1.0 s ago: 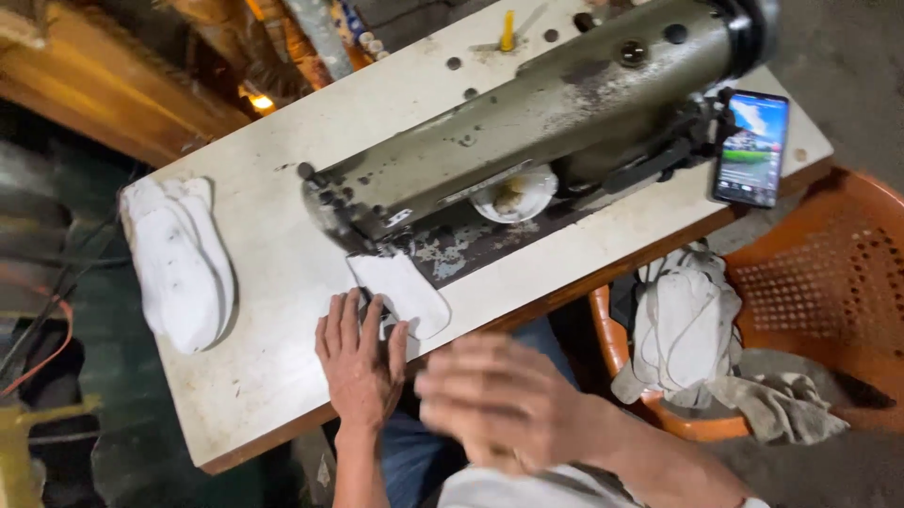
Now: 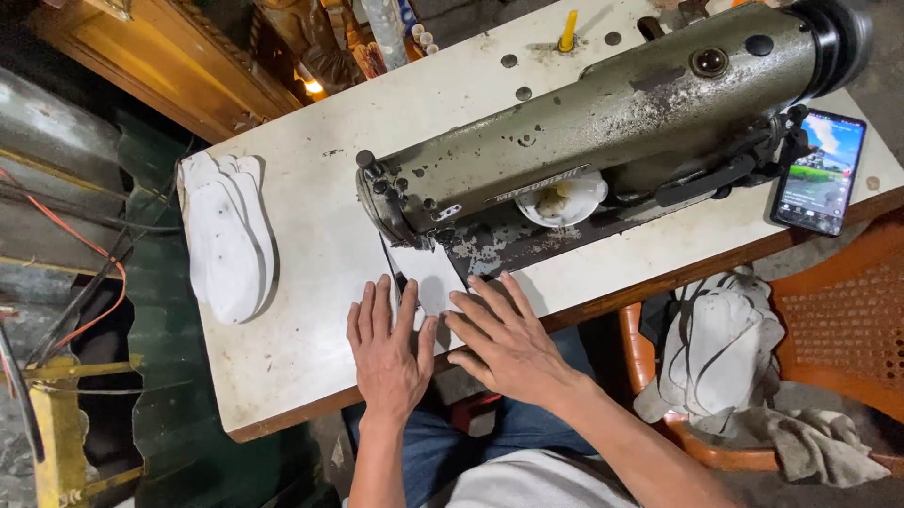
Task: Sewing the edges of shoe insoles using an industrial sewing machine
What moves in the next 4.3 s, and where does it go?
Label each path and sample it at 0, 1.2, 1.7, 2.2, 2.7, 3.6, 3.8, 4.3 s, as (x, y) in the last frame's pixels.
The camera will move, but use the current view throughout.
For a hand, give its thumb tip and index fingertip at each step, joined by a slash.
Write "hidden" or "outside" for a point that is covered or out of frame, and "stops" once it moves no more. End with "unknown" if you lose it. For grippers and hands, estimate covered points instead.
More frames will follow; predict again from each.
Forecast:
white insole with dark edge strip: (425, 279) (433, 265) (431, 264) (427, 265) (418, 270) (422, 263) stops
white fabric insole: (723, 349) (723, 335) (722, 339) (743, 371) (719, 342) (686, 322) (689, 321) (697, 322)
left hand: (432, 319)/(413, 284) (432, 309)/(426, 278) (432, 304)/(418, 279) (437, 306)/(410, 275) (426, 301)/(400, 270) (425, 291)/(404, 263) stops
right hand: (449, 356)/(447, 318) (697, 365)/(742, 368) (720, 376)/(730, 377) (796, 386)/(825, 387) (717, 346)/(727, 342) (665, 343)/(694, 335) (661, 344)/(682, 341) (648, 337)/(688, 334)

